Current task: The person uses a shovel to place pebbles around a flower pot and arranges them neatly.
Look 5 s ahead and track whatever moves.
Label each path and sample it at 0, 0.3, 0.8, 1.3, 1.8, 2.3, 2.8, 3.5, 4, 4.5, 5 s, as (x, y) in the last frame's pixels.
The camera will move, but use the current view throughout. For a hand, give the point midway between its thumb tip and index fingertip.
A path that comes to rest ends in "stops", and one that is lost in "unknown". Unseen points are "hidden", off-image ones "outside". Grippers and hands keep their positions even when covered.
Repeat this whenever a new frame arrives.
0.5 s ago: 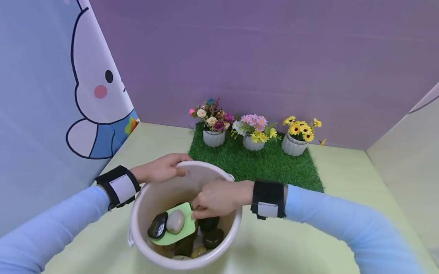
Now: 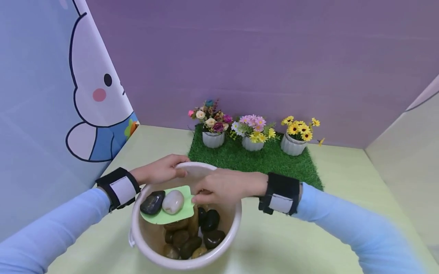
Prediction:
green shovel with wooden handle: (169, 207) (183, 184) (218, 161) (249, 156) (277, 155) (299, 160) (292, 170) (292, 171) (294, 174) (293, 178) (219, 158)
dark gray oval pebble: (153, 202) (168, 179) (204, 154) (237, 148) (267, 145) (290, 151) (285, 162) (285, 161) (284, 161) (284, 161) hidden
round white pebble: (173, 202) (188, 180) (222, 157) (253, 152) (280, 152) (300, 157) (294, 167) (295, 165) (295, 166) (295, 166) hidden
right hand: (199, 199) (212, 181) (243, 164) (266, 161) (291, 162) (303, 167) (301, 175) (298, 177) (302, 181) (301, 182) (252, 157)

